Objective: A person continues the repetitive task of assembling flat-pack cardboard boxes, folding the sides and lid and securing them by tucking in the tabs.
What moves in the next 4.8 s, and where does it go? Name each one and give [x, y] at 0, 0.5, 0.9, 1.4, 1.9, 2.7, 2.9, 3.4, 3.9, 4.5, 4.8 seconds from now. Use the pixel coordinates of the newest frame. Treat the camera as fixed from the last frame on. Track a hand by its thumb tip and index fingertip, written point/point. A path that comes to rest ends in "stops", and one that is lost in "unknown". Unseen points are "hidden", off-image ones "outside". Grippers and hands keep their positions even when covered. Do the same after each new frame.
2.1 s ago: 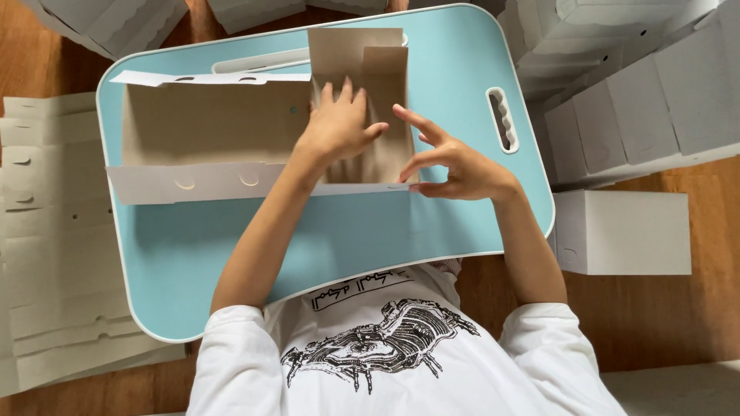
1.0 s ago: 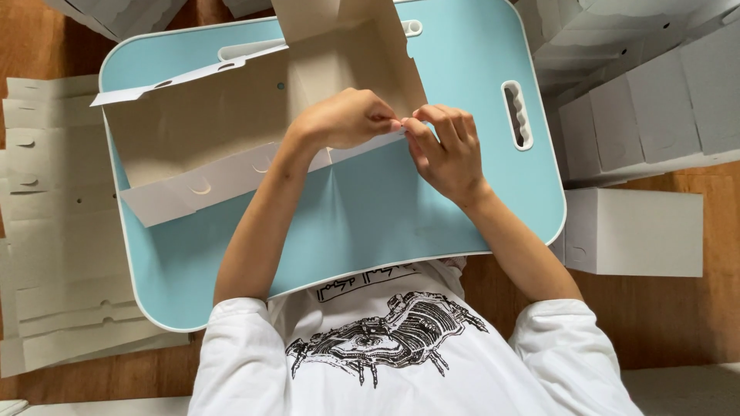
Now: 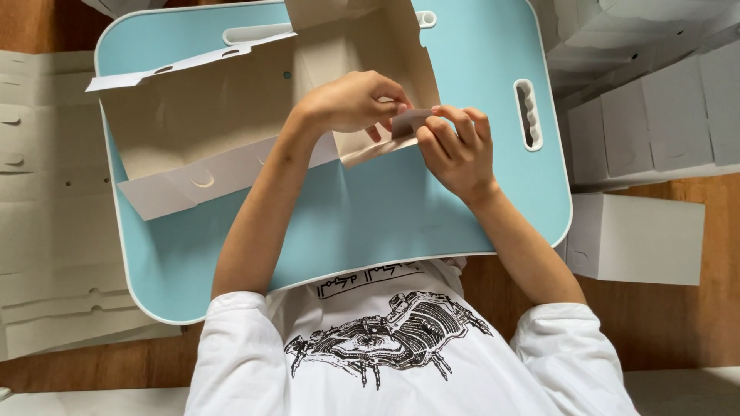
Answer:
white folding cardboard box with brown interior: [273, 98] [267, 101] [264, 108] [256, 133] [262, 136] [313, 148] [322, 124] [344, 90] [317, 77] [355, 87] [358, 87]
left hand: [399, 106]/[404, 127] [395, 112]/[413, 122] [386, 111]/[407, 129] [379, 115]/[392, 129] [398, 136]/[409, 140] [405, 230]/[423, 242] [351, 237]/[374, 247] [210, 125]/[246, 116] [316, 211]/[314, 184] [290, 191]/[311, 169] [294, 186]/[314, 168]
right hand: [435, 121]/[427, 137] [428, 120]/[424, 136] [428, 123]/[423, 139] [415, 128]/[416, 136] [422, 125]/[419, 131] [501, 99]/[493, 105] [490, 117]/[480, 119] [414, 222]/[391, 208] [327, 236]/[321, 195] [311, 209]/[321, 211] [322, 202]/[326, 206]

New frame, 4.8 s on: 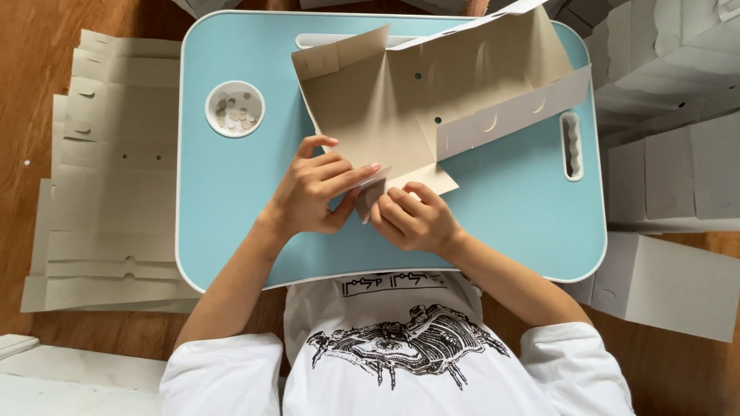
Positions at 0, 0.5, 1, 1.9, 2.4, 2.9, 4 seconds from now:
white folding cardboard box with brown interior: [430, 102] [433, 98] [429, 93] [407, 83] [393, 86] [394, 74] [401, 72]
left hand: [353, 186]/[377, 172] [359, 186]/[372, 184] [364, 178]/[372, 176] [319, 157]/[325, 156] [377, 142]/[373, 123] [390, 117]/[391, 115] [404, 109]/[437, 116]
right hand: [377, 204]/[379, 209] [379, 198]/[384, 205] [379, 186]/[380, 197] [472, 133]/[477, 92] [433, 141]/[433, 125] [432, 137]/[431, 143] [443, 133]/[442, 153]

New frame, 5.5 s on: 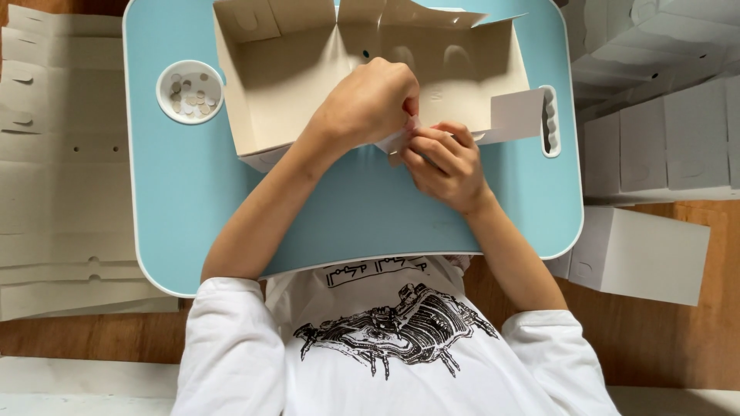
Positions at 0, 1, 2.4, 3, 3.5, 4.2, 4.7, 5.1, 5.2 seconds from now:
white folding cardboard box with brown interior: [364, 67] [362, 89] [365, 92] [365, 93] [366, 91] [366, 91] [343, 86] [329, 89] [327, 92]
left hand: [392, 114]/[404, 123] [392, 151]/[404, 152] [368, 201]/[394, 204] [367, 201]/[395, 205] [375, 194]/[393, 191] [372, 199]/[393, 190] [361, 180]/[385, 177] [361, 177]/[377, 171] [367, 175]/[383, 172]
right hand: [404, 145]/[406, 154] [428, 142]/[446, 121] [438, 67]/[433, 38] [391, 58]/[382, 7] [385, 57]/[402, 7] [364, 42]/[355, 63] [459, 155]/[456, 124] [476, 138]/[473, 136] [470, 133]/[465, 132]

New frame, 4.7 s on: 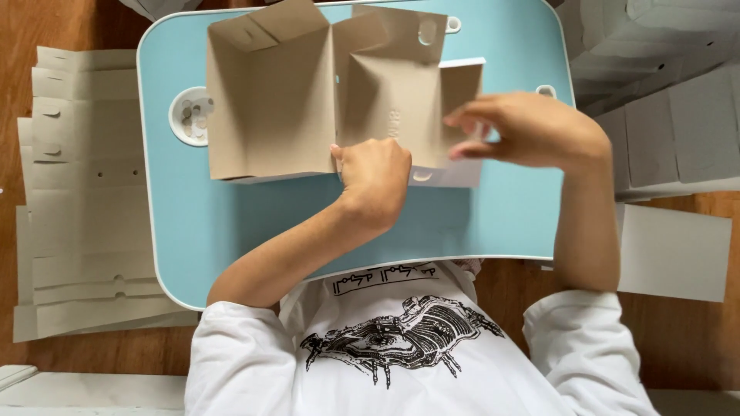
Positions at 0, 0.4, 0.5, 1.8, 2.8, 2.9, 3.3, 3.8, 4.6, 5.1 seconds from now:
white folding cardboard box with brown interior: [341, 98] [326, 102] [324, 106] [297, 107] [298, 113] [299, 114] [293, 112] [292, 113] [288, 122] [297, 124]
left hand: [363, 188]/[387, 183] [363, 185]/[377, 178] [368, 183]/[383, 179] [408, 149]/[406, 138] [408, 152]/[393, 156] [410, 151]/[396, 156] [403, 153]/[398, 153] [403, 151]/[399, 149] [398, 164]/[401, 170] [389, 182]/[397, 192]
right hand: [455, 159]/[451, 129] [472, 141]/[469, 139] [465, 136]/[460, 135] [423, 155]/[428, 166] [421, 175]/[426, 184] [421, 176]/[426, 183] [418, 160]/[420, 172] [416, 158]/[419, 169] [418, 148]/[431, 160] [426, 174]/[434, 145]

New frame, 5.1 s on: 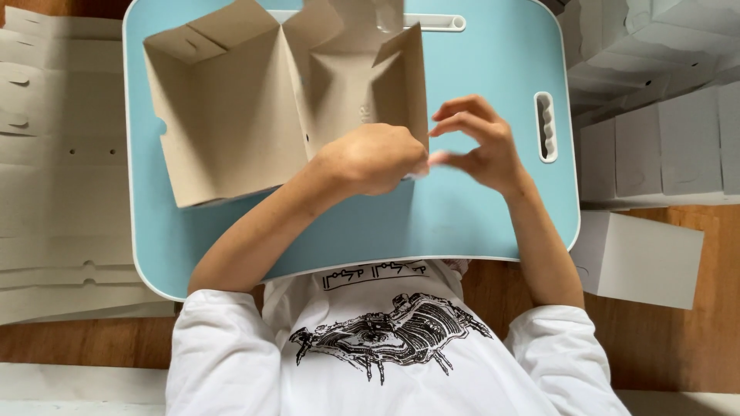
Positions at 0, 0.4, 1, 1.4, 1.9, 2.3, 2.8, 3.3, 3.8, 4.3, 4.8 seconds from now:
white folding cardboard box with brown interior: [295, 102] [379, 89] [420, 82] [433, 71] [465, 69] stops
left hand: [385, 169]/[393, 179] [363, 176]/[375, 186] [376, 107]/[377, 104] [375, 164]/[393, 137] [389, 149]/[399, 117] [399, 145]/[413, 139] [392, 142]/[394, 152] [400, 138]/[401, 145] [404, 138]/[401, 147] [394, 155]/[396, 154] [394, 164]/[392, 163]
right hand: [424, 161]/[433, 133] [519, 96]/[492, 105] [416, 221]/[391, 163] [399, 231]/[380, 151] [413, 181]/[405, 153] [407, 167]/[409, 171] [407, 171]/[410, 176] [411, 171]/[412, 177] [411, 169]/[413, 177] [408, 161]/[412, 172] [414, 150]/[419, 144]

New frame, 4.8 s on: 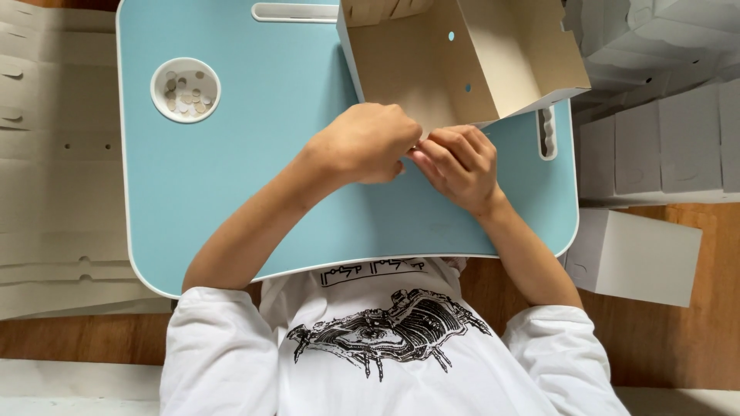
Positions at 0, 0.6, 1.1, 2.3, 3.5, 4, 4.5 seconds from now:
white folding cardboard box with brown interior: [461, 64] [460, 59] [453, 56] [432, 62] [412, 72] [412, 74] [408, 76]
left hand: [393, 162]/[392, 161] [367, 124]/[382, 133] [373, 120]/[381, 131] [417, 107]/[427, 129] [409, 122]/[409, 140] [416, 116]/[425, 127] [406, 112]/[418, 126]
right hand: [414, 148]/[419, 142] [447, 113]/[471, 110] [452, 130]/[449, 118] [439, 115]/[456, 152] [444, 136]/[448, 157] [451, 134]/[451, 152] [445, 138]/[446, 155]

